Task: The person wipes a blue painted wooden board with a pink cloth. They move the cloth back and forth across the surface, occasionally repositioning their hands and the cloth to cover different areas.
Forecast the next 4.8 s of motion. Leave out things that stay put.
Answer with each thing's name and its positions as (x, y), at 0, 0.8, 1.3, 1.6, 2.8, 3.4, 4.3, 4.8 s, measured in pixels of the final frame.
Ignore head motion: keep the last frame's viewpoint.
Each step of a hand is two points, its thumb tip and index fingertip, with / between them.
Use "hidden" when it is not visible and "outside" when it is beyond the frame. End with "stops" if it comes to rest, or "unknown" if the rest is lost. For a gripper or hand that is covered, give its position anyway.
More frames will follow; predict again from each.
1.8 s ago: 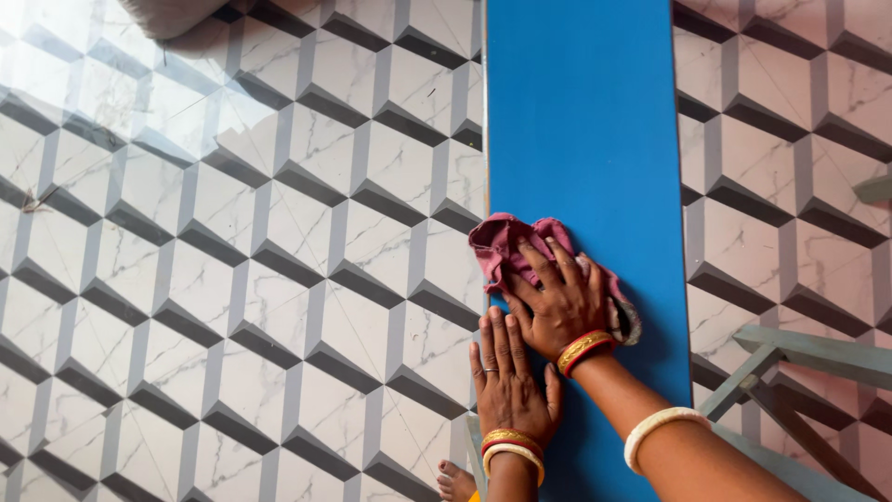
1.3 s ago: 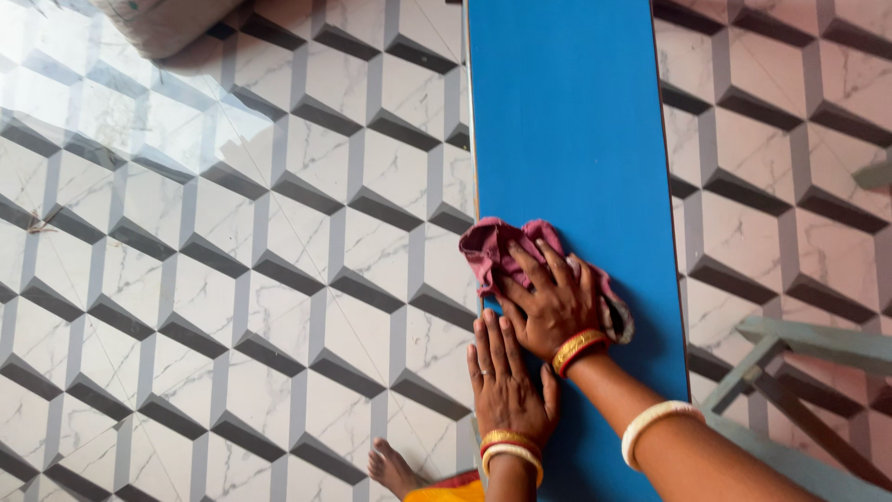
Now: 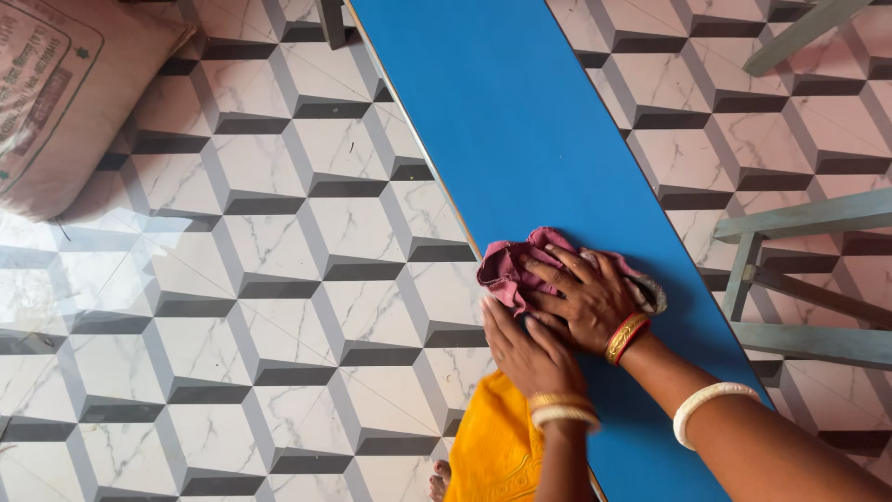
pink cloth: (555, 272) (597, 219) (591, 212) (590, 261) (504, 140) (545, 206) (599, 198) (596, 158)
left hand: (532, 318)/(488, 293) (562, 247)/(542, 198) (556, 237)/(541, 192) (548, 288)/(537, 239) (461, 167)/(449, 121) (509, 234)/(493, 181) (562, 230)/(544, 183) (564, 189)/(540, 143)
right hand: (540, 314)/(530, 295) (576, 267)/(568, 248) (569, 251)/(562, 231) (565, 301)/(564, 285) (482, 177)/(479, 168) (519, 243)/(514, 226) (576, 244)/(572, 232) (578, 200)/(573, 189)

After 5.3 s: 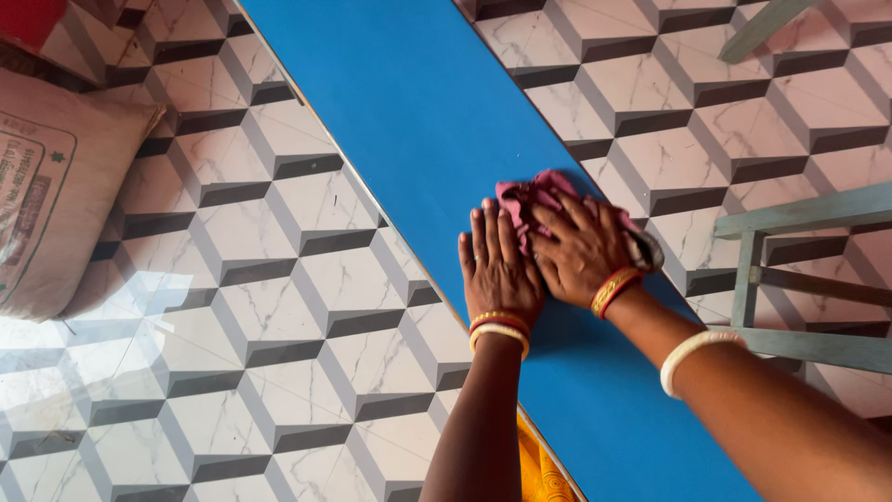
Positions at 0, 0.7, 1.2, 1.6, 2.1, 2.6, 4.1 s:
pink cloth: (560, 216) (557, 271) (526, 219) (511, 206) (560, 229) (566, 201) (523, 238)
left hand: (524, 246)/(498, 206) (525, 319)/(490, 276) (532, 310)/(491, 270) (534, 309)/(492, 268) (537, 312)/(493, 265) (541, 309)/(494, 263) (550, 315)/(486, 267)
right hand: (539, 255)/(537, 241) (542, 319)/(539, 305) (514, 266)/(510, 250) (499, 248)/(498, 234) (534, 262)/(536, 245) (530, 237)/(536, 216) (501, 276)/(497, 255)

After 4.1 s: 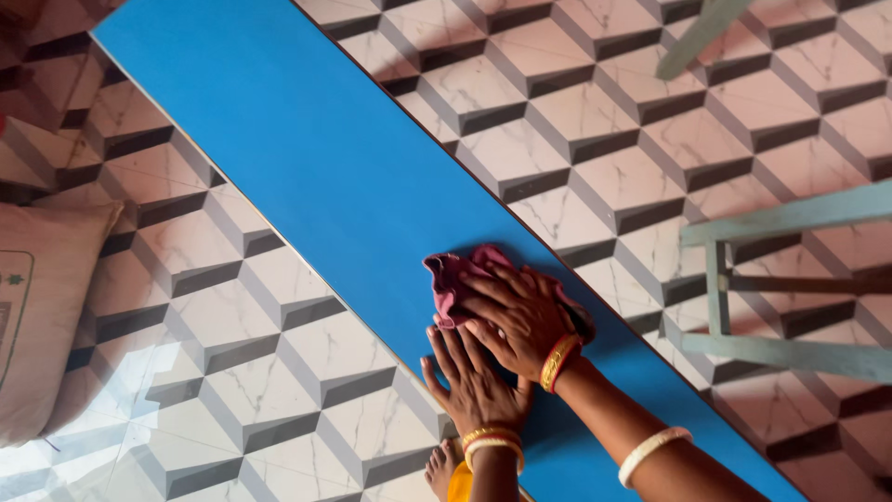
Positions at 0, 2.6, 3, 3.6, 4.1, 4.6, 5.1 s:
pink cloth: (488, 286) (617, 398) (617, 398) (617, 398) (617, 398) (617, 398) (548, 383)
white bottle with purple cap: hidden outside outside (662, 332) (458, 339) (424, 331) (423, 329)
right hand: (473, 328)/(467, 306) outside outside (653, 359)/(688, 315) (454, 362)/(444, 326) (424, 352)/(416, 306) (510, 382)/(508, 339)

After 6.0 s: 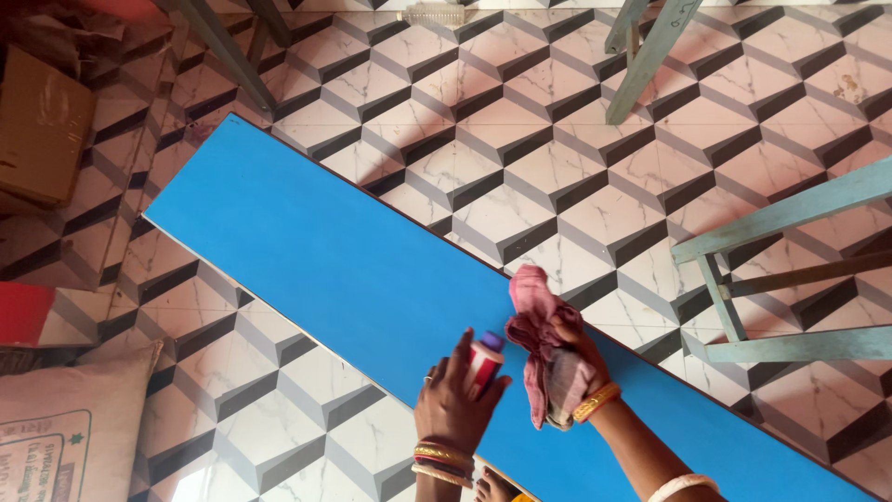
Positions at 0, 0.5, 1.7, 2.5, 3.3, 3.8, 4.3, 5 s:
pink cloth: (546, 346) (540, 297) (512, 307) (534, 326) (463, 337) (445, 316) (433, 307) (462, 409)
white bottle with purple cap: (482, 364) hidden hidden (532, 375) (574, 457) (607, 469) (581, 422) (581, 422)
left hand: (507, 379)/(467, 326) (574, 370)/(547, 349) (572, 361)/(562, 327) (536, 397)/(524, 358) (594, 467)/(573, 428) (616, 478)/(590, 429) (541, 492)/(517, 430) (476, 477)/(445, 459)
right hand: (550, 324)/(533, 306) (558, 319)/(536, 305) (523, 353)/(528, 342) (554, 319)/(541, 315) (482, 353)/(471, 327) (467, 343)/(448, 316) (459, 334)/(442, 310) (504, 459)/(469, 466)

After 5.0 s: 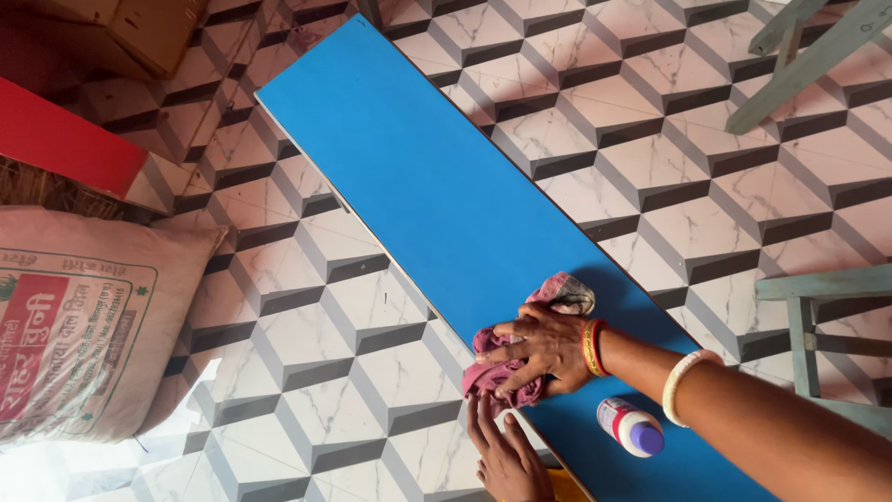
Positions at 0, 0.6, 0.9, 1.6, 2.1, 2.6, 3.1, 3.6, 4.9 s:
pink cloth: (523, 342) (490, 250) (480, 218) (550, 236) (512, 194) (498, 175) (493, 201) (462, 184) (506, 185)
left hand: (507, 410)/(476, 388) (495, 274)/(458, 250) (489, 243)/(459, 217) (498, 256)/(462, 235) (501, 258)/(466, 235) (493, 245)/(458, 222) (489, 243)/(444, 222) (487, 238)/(439, 221) (483, 238)/(437, 220)
right hand: (536, 402)/(503, 399) (494, 288)/(474, 274) (485, 249)/(472, 233) (551, 271)/(528, 242) (503, 224)/(491, 197) (481, 206)/(474, 179) (490, 236)/(472, 212) (464, 219)/(443, 196) (504, 218)/(497, 193)

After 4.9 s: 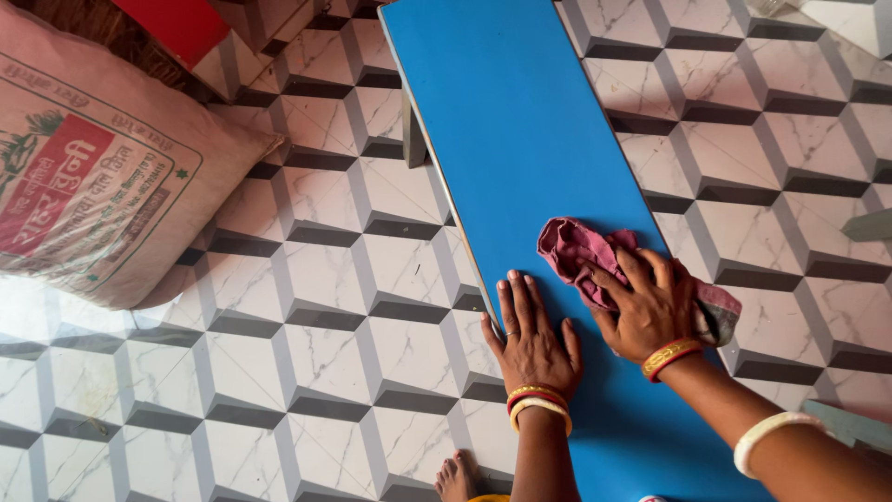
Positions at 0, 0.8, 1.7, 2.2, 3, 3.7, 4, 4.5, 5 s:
pink cloth: (610, 269) (601, 185) (525, 208) (528, 222) (480, 152) (558, 227) (563, 218) (570, 180) (572, 160)
left hand: (564, 322)/(522, 279) (568, 324)/(527, 282) (576, 311)/(530, 270) (573, 308)/(538, 269) (570, 320)/(531, 272) (563, 316)/(528, 268) (566, 320)/(531, 274) (578, 330)/(543, 285) (584, 331)/(548, 286)
right hand: (592, 304)/(596, 272) (572, 213)/(581, 184) (513, 248)/(494, 215) (526, 258)/(509, 235) (467, 194)/(459, 166) (544, 267)/(522, 238) (553, 255)/(540, 228) (555, 212)/(556, 190) (551, 196)/(550, 172)

